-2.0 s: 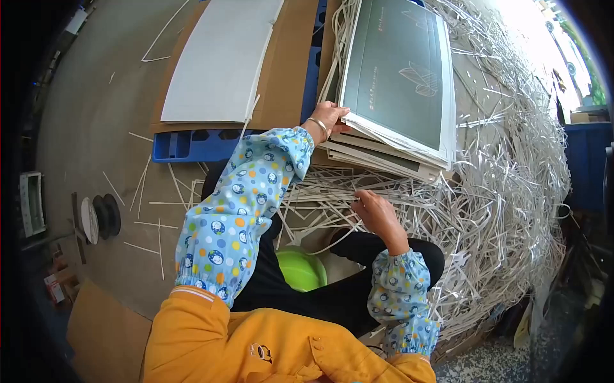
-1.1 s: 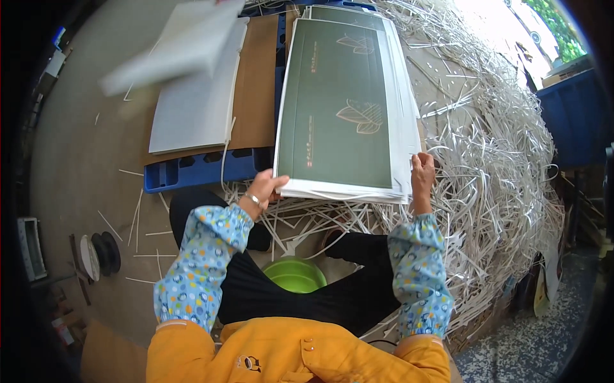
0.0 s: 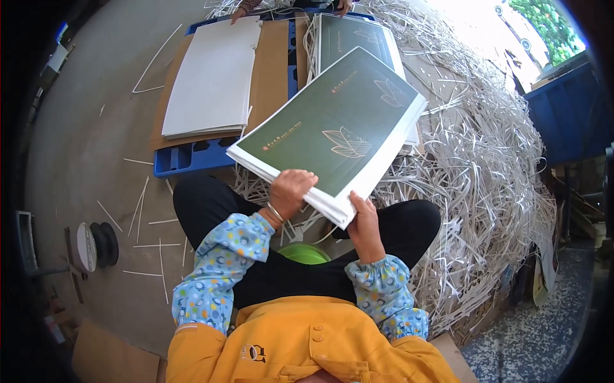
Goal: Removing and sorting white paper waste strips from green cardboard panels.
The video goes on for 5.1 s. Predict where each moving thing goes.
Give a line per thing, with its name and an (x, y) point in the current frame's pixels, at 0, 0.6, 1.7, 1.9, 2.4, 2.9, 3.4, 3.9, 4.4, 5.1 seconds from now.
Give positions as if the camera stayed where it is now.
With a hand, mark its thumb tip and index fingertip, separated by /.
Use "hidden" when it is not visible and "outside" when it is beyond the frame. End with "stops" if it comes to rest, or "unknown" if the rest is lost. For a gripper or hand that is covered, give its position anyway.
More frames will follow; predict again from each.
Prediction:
stack of green cardboard panels: (331, 132) (258, 143) (296, 168) (302, 168) (308, 157) (306, 163) (307, 163) (311, 165) (319, 168) (329, 166)
left hand: (313, 190)/(317, 176) (150, 162)/(144, 152) (234, 159)/(223, 146) (244, 155)/(228, 138) (235, 139)/(234, 142) (239, 144)/(235, 144) (236, 144)/(232, 143) (247, 149)/(240, 144) (265, 160)/(253, 149) (268, 167)/(263, 160)
right hand: (356, 193)/(349, 189) (390, 151)/(394, 147) (355, 163)/(362, 158) (363, 163)/(370, 159) (354, 153)/(364, 148) (343, 156)/(350, 149) (344, 156)/(351, 151) (343, 157)/(351, 152) (341, 154)/(351, 150) (277, 163)/(282, 158)

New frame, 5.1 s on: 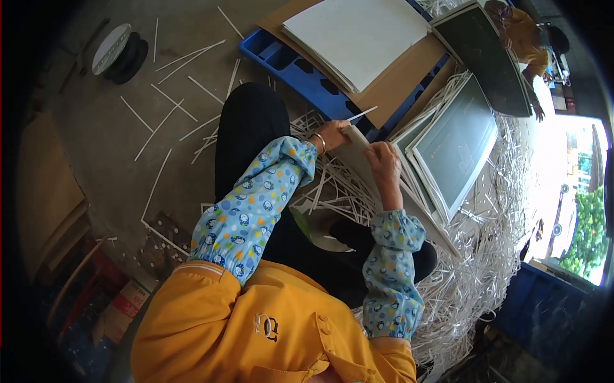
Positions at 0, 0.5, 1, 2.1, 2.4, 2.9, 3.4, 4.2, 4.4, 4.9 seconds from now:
stack of green cardboard panels: (398, 191) (371, 174) (368, 174) (366, 175) (367, 179) (365, 177) (367, 182) (366, 186) (367, 188) (361, 183)
left hand: (352, 143)/(353, 134) (351, 134)/(355, 133) (354, 140)/(357, 141) (351, 136)/(354, 138) (351, 149)/(354, 143) (348, 150)/(350, 146) (345, 154)/(348, 150) (346, 153)/(347, 151) (346, 154)/(345, 154) (351, 153)/(352, 153)
right hand: (370, 151)/(376, 152) (363, 147)/(370, 149) (365, 150)/(371, 152) (364, 155)/(368, 156) (361, 157)/(366, 160) (361, 156)/(367, 158) (357, 163)/(362, 166) (355, 168)/(360, 170) (355, 174)/(358, 175) (358, 201)/(362, 195)

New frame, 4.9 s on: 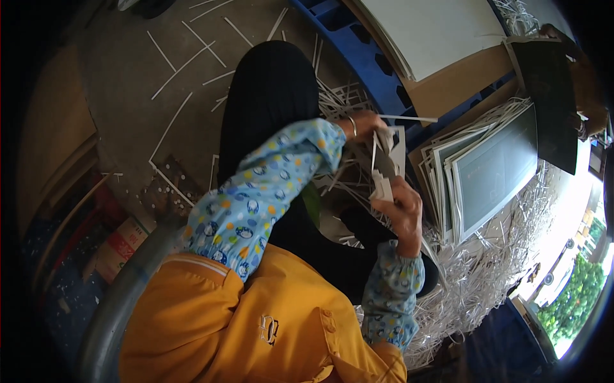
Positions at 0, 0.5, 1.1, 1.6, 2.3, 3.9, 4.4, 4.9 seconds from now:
stack of green cardboard panels: (386, 172) (393, 178) (398, 182) (393, 172) (398, 179) (417, 184) (423, 193) (418, 188)
bunch of white paper waste strips: (386, 182) (404, 148) (453, 225) (424, 180) (452, 285) (416, 361) hidden hidden
left hand: (384, 137)/(385, 137) (386, 132)/(387, 137) (386, 141)/(389, 138) (378, 145)/(379, 133) (386, 122)/(390, 128) (408, 137)/(406, 136) (415, 155)/(418, 153) (421, 184)/(427, 181)
right hand: (380, 199)/(386, 193) (402, 162)/(407, 156) (447, 233)/(459, 224) (407, 191)/(410, 188) (471, 286)/(471, 274) outside (450, 288)/(452, 286) (461, 261)/(455, 250)

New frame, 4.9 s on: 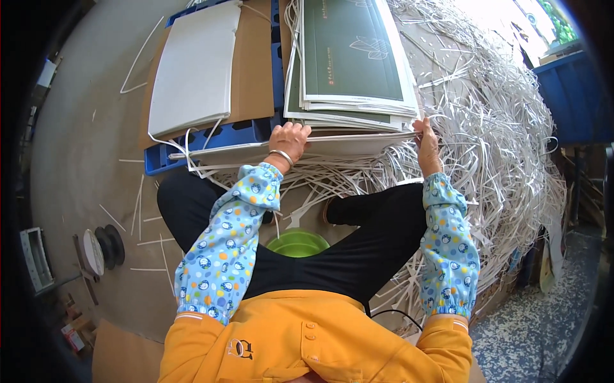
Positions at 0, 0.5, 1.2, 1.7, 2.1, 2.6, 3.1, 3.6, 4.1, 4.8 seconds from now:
stack of green cardboard panels: (312, 146) (292, 150) (302, 135) (220, 57) (207, 56) (271, 148) (277, 159) (271, 161) (261, 157) (273, 155)
left hand: (306, 143)/(305, 136) (303, 142)/(302, 141) (268, 134)/(259, 130) (131, 148)/(130, 138) (110, 140)/(111, 132) (270, 127)/(270, 126) (241, 144)/(242, 145) (210, 150)/(213, 150) (204, 143)/(190, 124) (208, 133)/(212, 135)
right hand: (428, 120)/(416, 121) (424, 130)/(417, 127) (402, 145)/(409, 119) (434, 162)/(435, 155) (433, 261)/(443, 250) (365, 156)/(373, 131) (333, 149)/(341, 148) (330, 147)/(333, 140) (314, 141)/(323, 137) (289, 147)/(287, 132)

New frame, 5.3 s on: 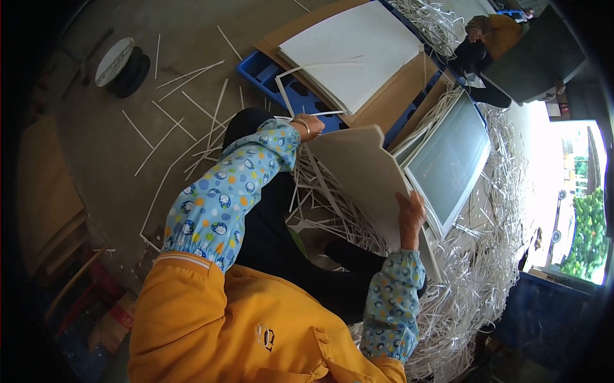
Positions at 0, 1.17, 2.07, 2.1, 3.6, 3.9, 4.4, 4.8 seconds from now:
stack of green cardboard panels: (369, 182) (513, 215) (499, 166) (496, 166) (410, 32) (367, 41) (348, 55) (349, 54)
left hand: (314, 134)/(315, 130) (306, 103)/(309, 97) (362, 161)/(379, 152) (362, 161)/(379, 151) (313, 30)/(309, 29) (310, 51)/(306, 54) (307, 66)/(307, 70) (313, 69)/(314, 72)
right hand: (398, 196)/(407, 197) (542, 277)/(544, 270) (571, 301)/(574, 287) (571, 302)/(573, 285) (530, 50)/(524, 52) (436, 64)/(435, 67) (355, 108)/(353, 110) (357, 102)/(358, 105)

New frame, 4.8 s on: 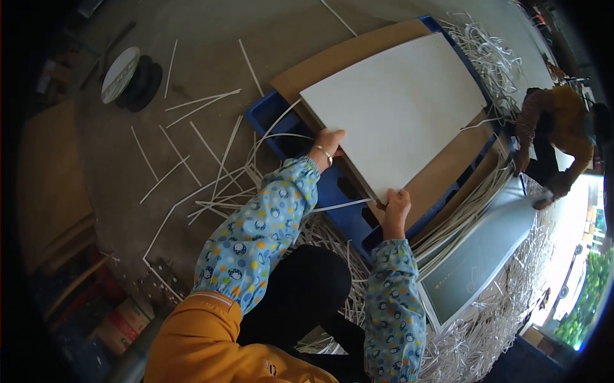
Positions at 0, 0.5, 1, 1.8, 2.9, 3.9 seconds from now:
left hand: (344, 130)/(345, 132) (302, 144)/(291, 115) (293, 237)/(290, 216) (338, 221)/(343, 190) (431, 266)/(426, 256) (437, 260)/(433, 251)
right hand: (392, 187)/(392, 187) (382, 206)/(388, 203) (352, 265)/(353, 264) (397, 324)/(397, 322) (426, 343)/(426, 341) (425, 345)/(424, 343)

